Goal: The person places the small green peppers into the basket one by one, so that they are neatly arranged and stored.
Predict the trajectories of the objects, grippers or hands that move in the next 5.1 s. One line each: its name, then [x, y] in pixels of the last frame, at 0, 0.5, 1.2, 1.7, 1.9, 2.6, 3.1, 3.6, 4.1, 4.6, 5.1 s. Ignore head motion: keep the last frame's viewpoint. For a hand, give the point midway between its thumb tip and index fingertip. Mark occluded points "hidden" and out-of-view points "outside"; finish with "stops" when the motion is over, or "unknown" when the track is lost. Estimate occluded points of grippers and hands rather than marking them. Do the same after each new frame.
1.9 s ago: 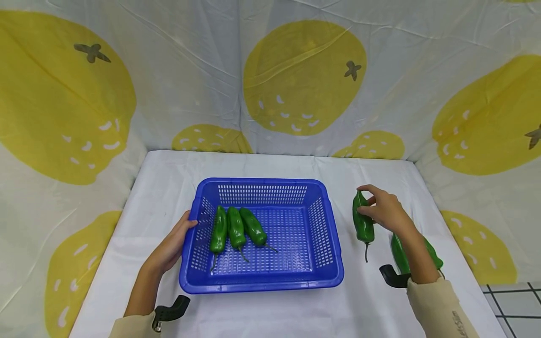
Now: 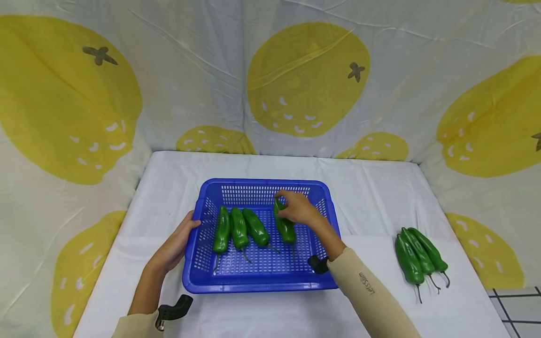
green pepper: [284, 223] [274, 227] [268, 231] stops
green pepper: [409, 260] [409, 260] [409, 260] [409, 260] [409, 260] [409, 260] [409, 260] [409, 260] [405, 259] [401, 261] [397, 259]
right hand: [271, 207] [260, 212] [257, 212] [260, 210] [267, 205] [319, 194] [354, 206] [387, 230] [398, 241] [394, 244] [393, 243]

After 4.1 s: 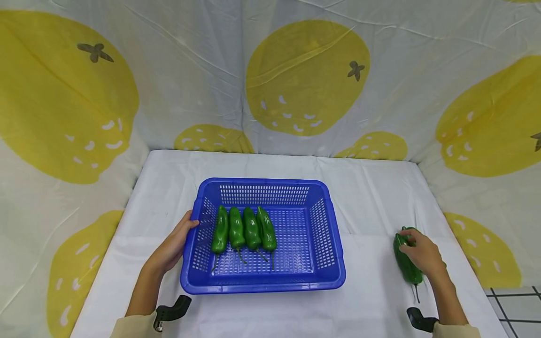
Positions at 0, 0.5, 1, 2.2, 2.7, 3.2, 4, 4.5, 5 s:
green pepper: [407, 260] [403, 262] [399, 260] [374, 230] [361, 217] [344, 209] [314, 208] [293, 217] [282, 224]
right hand: [397, 241] [393, 244] [392, 243] [364, 212] [351, 200] [335, 191] [301, 190] [279, 201] [268, 210]

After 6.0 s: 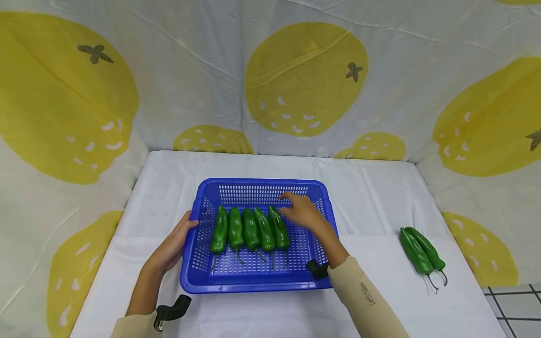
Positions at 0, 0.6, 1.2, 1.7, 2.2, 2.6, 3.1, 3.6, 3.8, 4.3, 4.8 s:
green pepper: [416, 252] [416, 252] [414, 251] [413, 251] [411, 251] [408, 253] [405, 247] [398, 242] [395, 238] [380, 227] [364, 218]
right hand: [275, 204] [317, 191] [371, 214] [399, 233] [404, 236] [403, 236] [400, 230] [393, 224] [389, 221] [374, 210] [357, 199]

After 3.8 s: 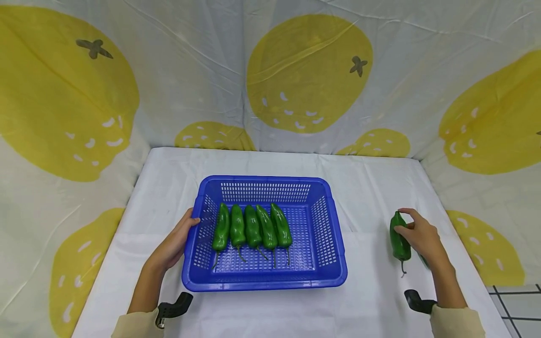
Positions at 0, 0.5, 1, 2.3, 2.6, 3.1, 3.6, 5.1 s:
green pepper: [400, 238] [385, 226] [369, 216] [321, 206] [309, 212] [300, 217] [298, 222] [297, 230]
right hand: [394, 220] [379, 208] [361, 197] [310, 188] [297, 194] [286, 201] [283, 208] [339, 189]

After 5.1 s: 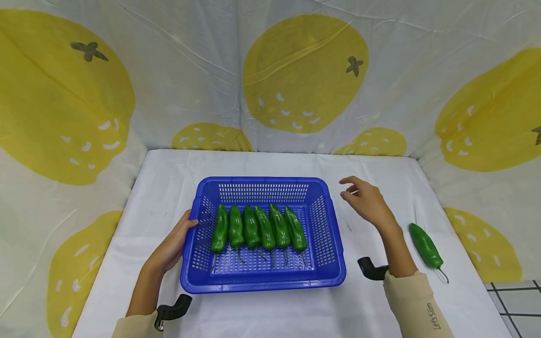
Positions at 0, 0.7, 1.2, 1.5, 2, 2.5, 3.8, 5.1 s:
green pepper: [425, 246] [425, 246] [424, 247] [424, 248] [418, 242] [403, 231] [346, 201] [307, 214]
right hand: [337, 188] [413, 222] [420, 234] [420, 235] [413, 230] [396, 221] [337, 188] [294, 201]

